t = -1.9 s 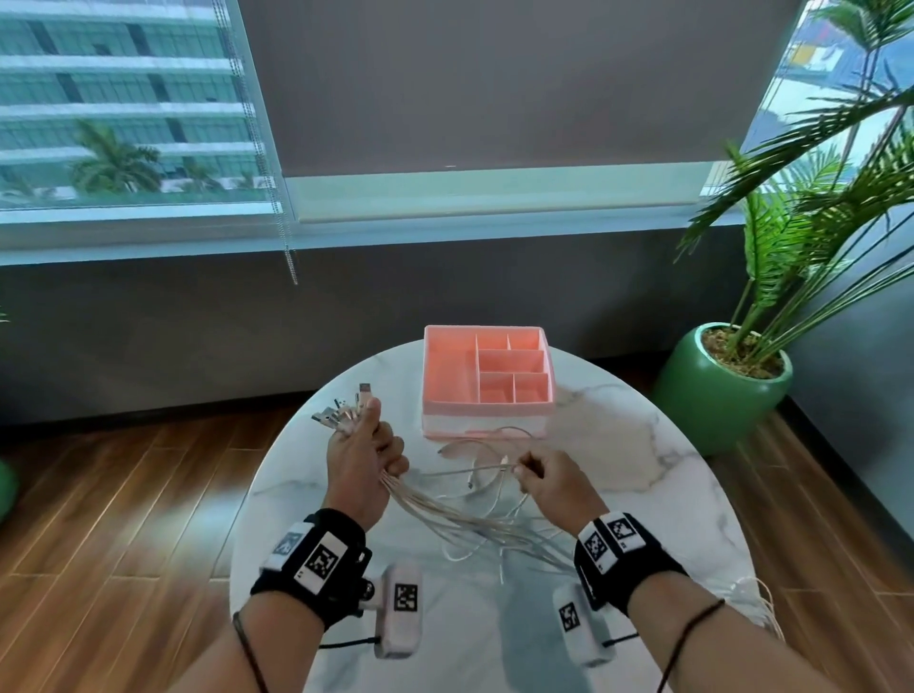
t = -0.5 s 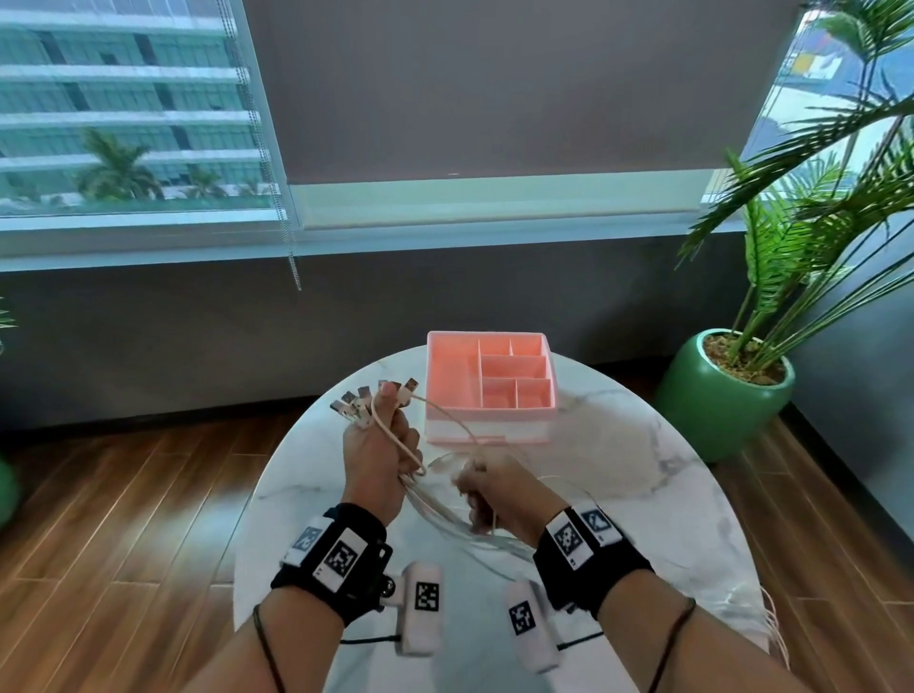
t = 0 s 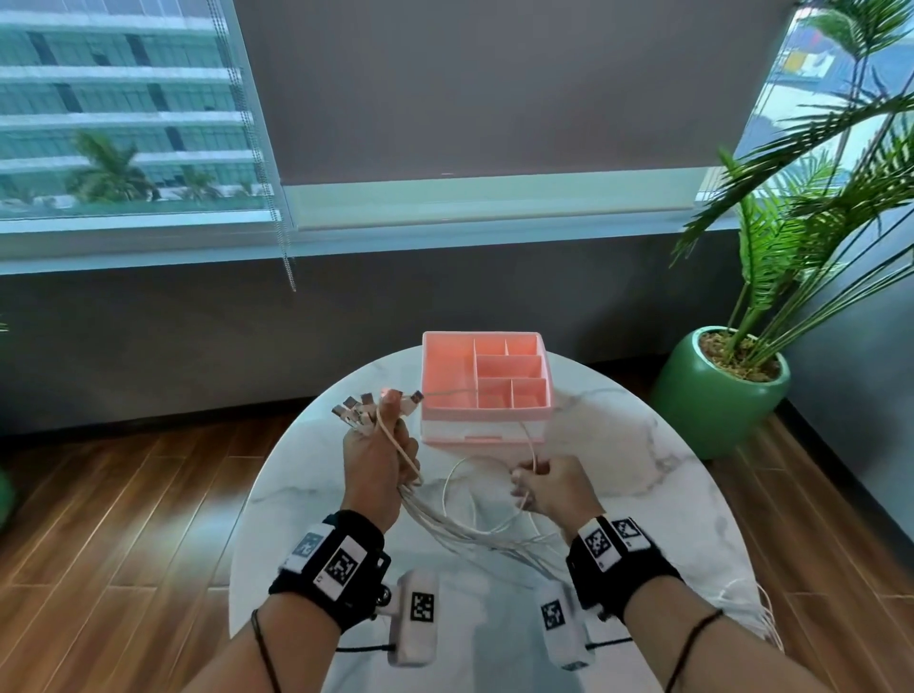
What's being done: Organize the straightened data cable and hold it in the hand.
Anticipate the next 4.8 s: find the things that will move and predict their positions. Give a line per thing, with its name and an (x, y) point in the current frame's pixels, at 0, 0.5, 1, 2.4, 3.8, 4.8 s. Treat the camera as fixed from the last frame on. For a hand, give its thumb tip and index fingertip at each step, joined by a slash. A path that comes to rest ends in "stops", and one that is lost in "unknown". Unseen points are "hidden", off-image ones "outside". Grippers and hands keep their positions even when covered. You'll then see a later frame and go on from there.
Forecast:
bundle of white data cables: (428, 517) (430, 549) (422, 562) (418, 575) (431, 506) (442, 556)
left hand: (392, 390)/(403, 415) (482, 476)/(467, 475) (452, 498)/(447, 489) (397, 469)/(390, 472) (346, 416)/(346, 433) (354, 450)/(348, 463)
right hand: (517, 478)/(512, 479) (495, 380)/(478, 406) (555, 335)/(539, 365) (632, 387)/(633, 414) (530, 540)/(565, 555) (667, 605)/(693, 612)

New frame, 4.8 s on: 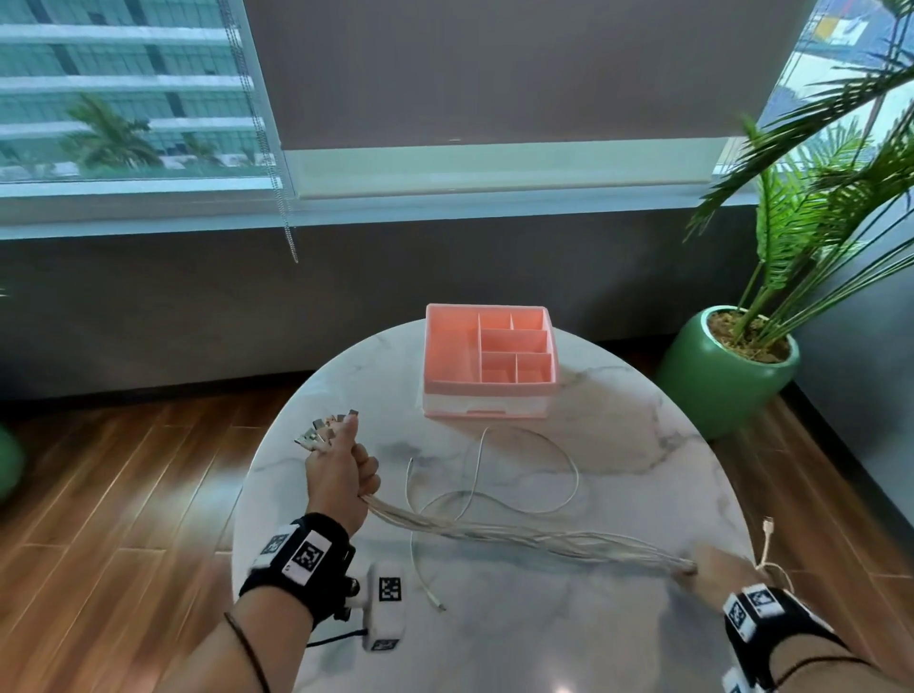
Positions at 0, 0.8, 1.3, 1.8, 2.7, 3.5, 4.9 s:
bundle of white data cables: (443, 527) (382, 585) (404, 565) (427, 503) (410, 482) (426, 488) (437, 494)
single white data cable: (493, 494) (452, 497) (455, 479) (452, 509) (512, 476) (502, 448) (560, 503)
left hand: (355, 422)/(348, 434) (376, 466)/(350, 490) (388, 445)/(365, 466) (429, 396)/(435, 418) (323, 378)/(337, 404) (357, 368)/(369, 401) (355, 369)/(369, 399)
right hand: (666, 580)/(691, 587) (443, 587)/(426, 600) (481, 476)/(475, 473) (426, 403)/(413, 398) (561, 488)/(572, 501) (542, 413)/(531, 385) (665, 455)/(695, 461)

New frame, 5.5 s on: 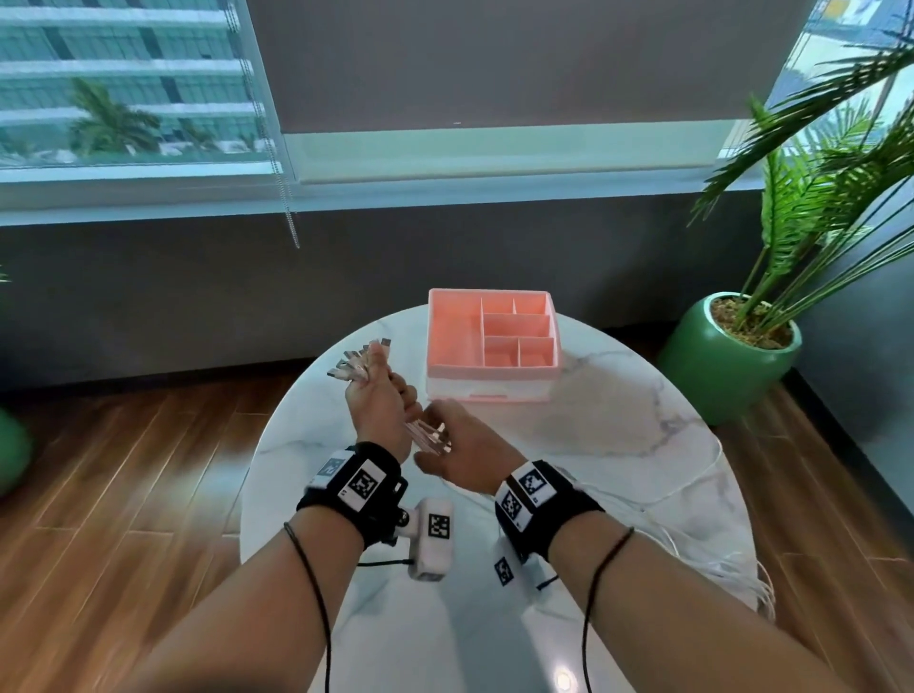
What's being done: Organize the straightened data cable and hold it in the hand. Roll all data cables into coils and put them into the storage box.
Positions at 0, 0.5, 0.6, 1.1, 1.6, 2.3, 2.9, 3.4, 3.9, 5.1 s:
bundle of white data cables: (424, 436) (426, 440) (428, 439) (451, 459) (485, 453) (457, 465) (447, 419) (461, 451) (458, 448) (483, 405)
left hand: (379, 344)/(388, 375) (422, 354)/(420, 378) (426, 362)/(423, 383) (366, 353)/(366, 383) (364, 355)/(368, 386) (378, 366)/(382, 397) (417, 397)/(426, 424) (476, 409)/(477, 448) (484, 402)/(466, 446) (508, 421)/(482, 454)
right hand: (417, 458)/(425, 433) (417, 451)/(432, 469) (418, 451)/(436, 470) (543, 509)/(578, 523) (702, 501)/(714, 519) (518, 506)/(526, 434) (447, 436)/(472, 457) (476, 438)/(504, 459) (489, 421)/(517, 428) (500, 358)/(519, 383)

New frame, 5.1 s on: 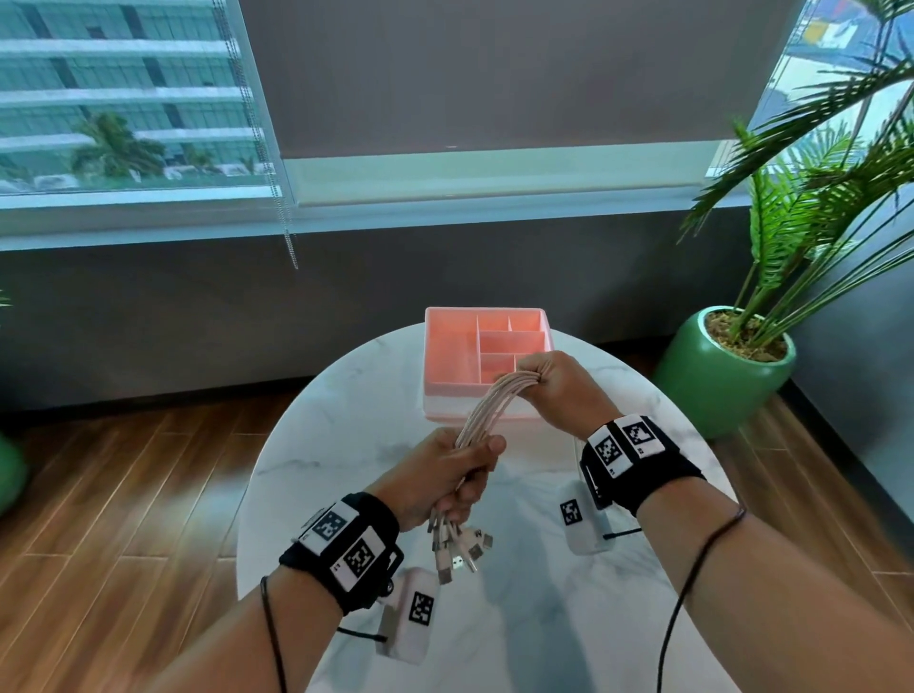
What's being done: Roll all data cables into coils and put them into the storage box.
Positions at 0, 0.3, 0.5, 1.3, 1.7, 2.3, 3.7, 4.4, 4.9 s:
bundle of white data cables: (478, 421) (476, 405) (478, 423) (477, 436) (453, 460) (442, 463) (460, 446) (481, 462) (487, 463)
left hand: (503, 437)/(478, 471) (497, 405)/(454, 440) (464, 381)/(435, 425) (444, 360)/(430, 407) (383, 347)/(392, 390) (396, 343)/(410, 392) (499, 405)/(486, 460) (496, 396)/(467, 445) (487, 396)/(464, 444)
right hand: (495, 375)/(514, 399) (493, 382)/(506, 408) (470, 448)/(496, 473) (464, 465)/(461, 460) (453, 506)/(475, 525) (458, 531)/(481, 539) (493, 461)/(493, 461) (491, 407)/(479, 413) (484, 419)/(483, 424)

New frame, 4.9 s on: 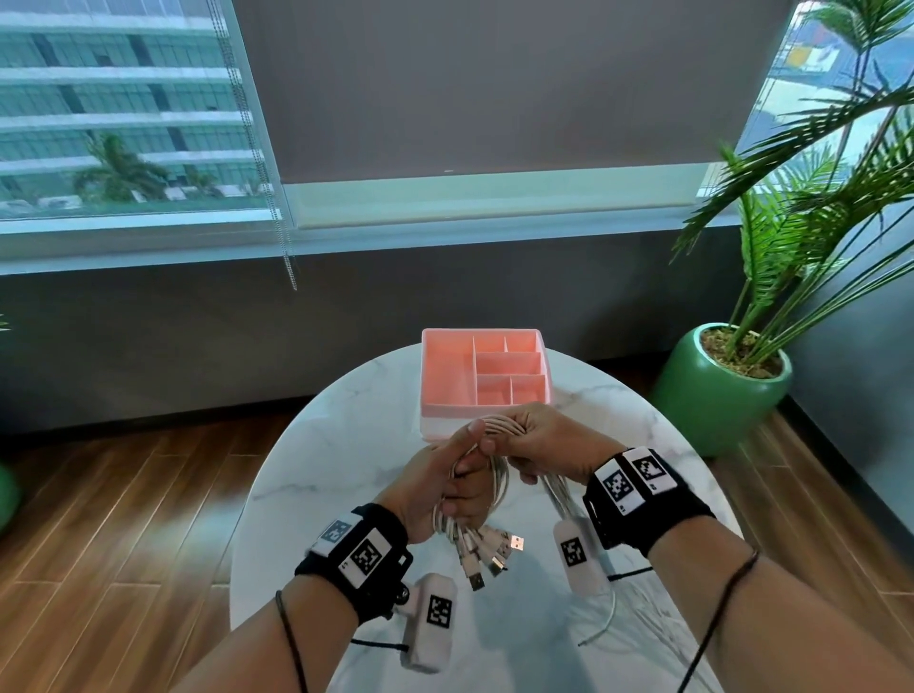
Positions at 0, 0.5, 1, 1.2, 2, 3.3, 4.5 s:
bundle of white data cables: (483, 489) (479, 484) (480, 460) (476, 461) (454, 434) (399, 423) (450, 481)
left hand: (482, 422)/(460, 470) (483, 415)/(462, 456) (459, 388)/(452, 435) (461, 394)/(446, 441) (420, 372)/(407, 416) (333, 359)/(351, 398) (463, 422)/(477, 475)
right hand: (479, 444)/(479, 449) (479, 440)/(477, 443) (477, 423)/(469, 419) (472, 432)/(462, 422) (463, 463)/(474, 486) (442, 538)/(440, 543) (459, 488)/(453, 483)

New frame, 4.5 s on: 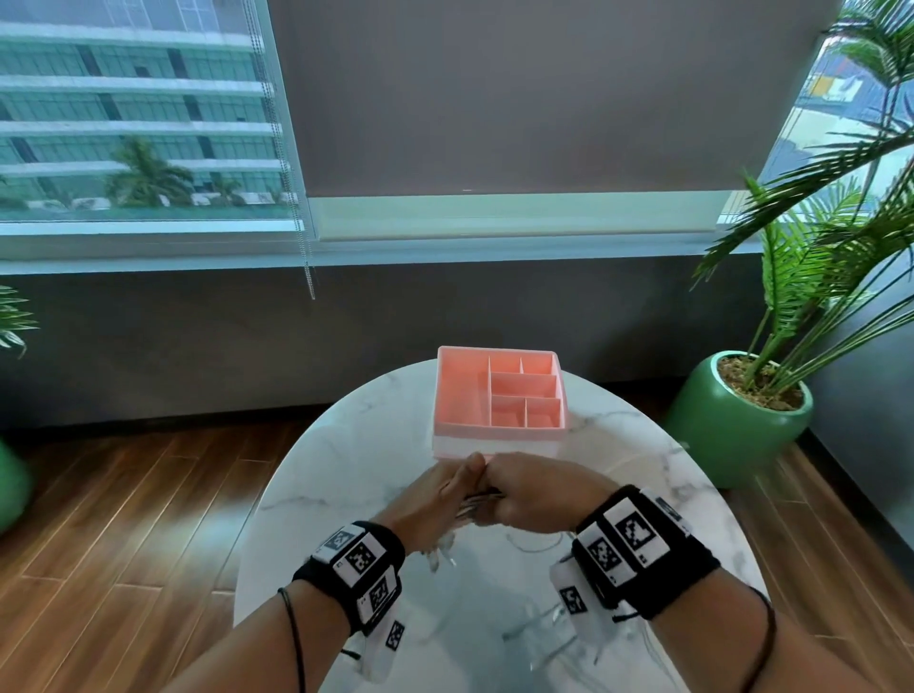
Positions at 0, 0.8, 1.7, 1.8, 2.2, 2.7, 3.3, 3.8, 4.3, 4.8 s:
bundle of white data cables: (464, 507) (462, 521) (483, 517) (485, 519) (487, 520) (481, 509) (483, 507) (453, 459) (458, 436) (454, 433)
left hand: (481, 448)/(492, 502) (491, 500)/(462, 508) (496, 486)/(477, 496) (499, 484)/(485, 498) (498, 473)/(492, 496) (473, 427)/(473, 481) (475, 418)/(473, 474) (421, 393)/(425, 438) (407, 370)/(421, 419) (400, 373)/(422, 420)
right hand: (473, 514)/(467, 509) (489, 491)/(468, 429) (490, 504)/(468, 477) (489, 496)/(475, 476) (501, 476)/(491, 474) (481, 465)/(470, 444) (477, 461)/(473, 448) (498, 454)/(504, 472) (464, 479)/(459, 491) (442, 494)/(435, 486)

